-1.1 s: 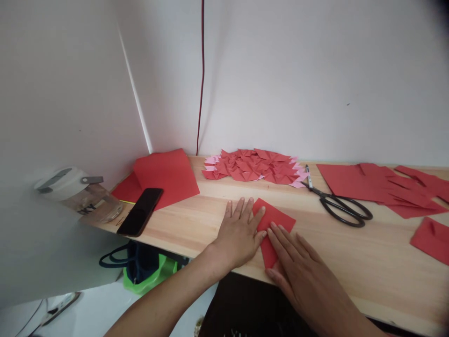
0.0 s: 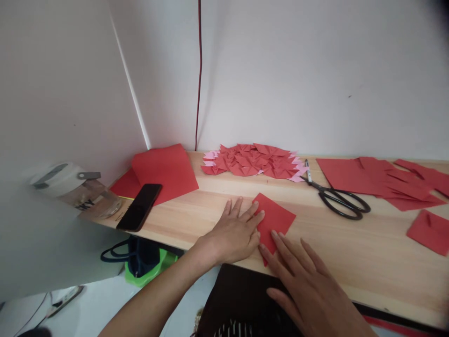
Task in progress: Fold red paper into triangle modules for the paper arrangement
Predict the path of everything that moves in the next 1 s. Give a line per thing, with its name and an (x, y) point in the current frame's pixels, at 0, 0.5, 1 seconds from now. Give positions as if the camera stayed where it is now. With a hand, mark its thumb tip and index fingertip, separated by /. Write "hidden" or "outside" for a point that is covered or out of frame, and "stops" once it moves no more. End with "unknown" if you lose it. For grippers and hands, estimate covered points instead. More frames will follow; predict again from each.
left hand: (260, 234)/(265, 214) (263, 241)/(271, 221) (264, 235)/(268, 211)
right hand: (268, 282)/(259, 247) (303, 237)/(290, 220) (287, 212)/(300, 219)

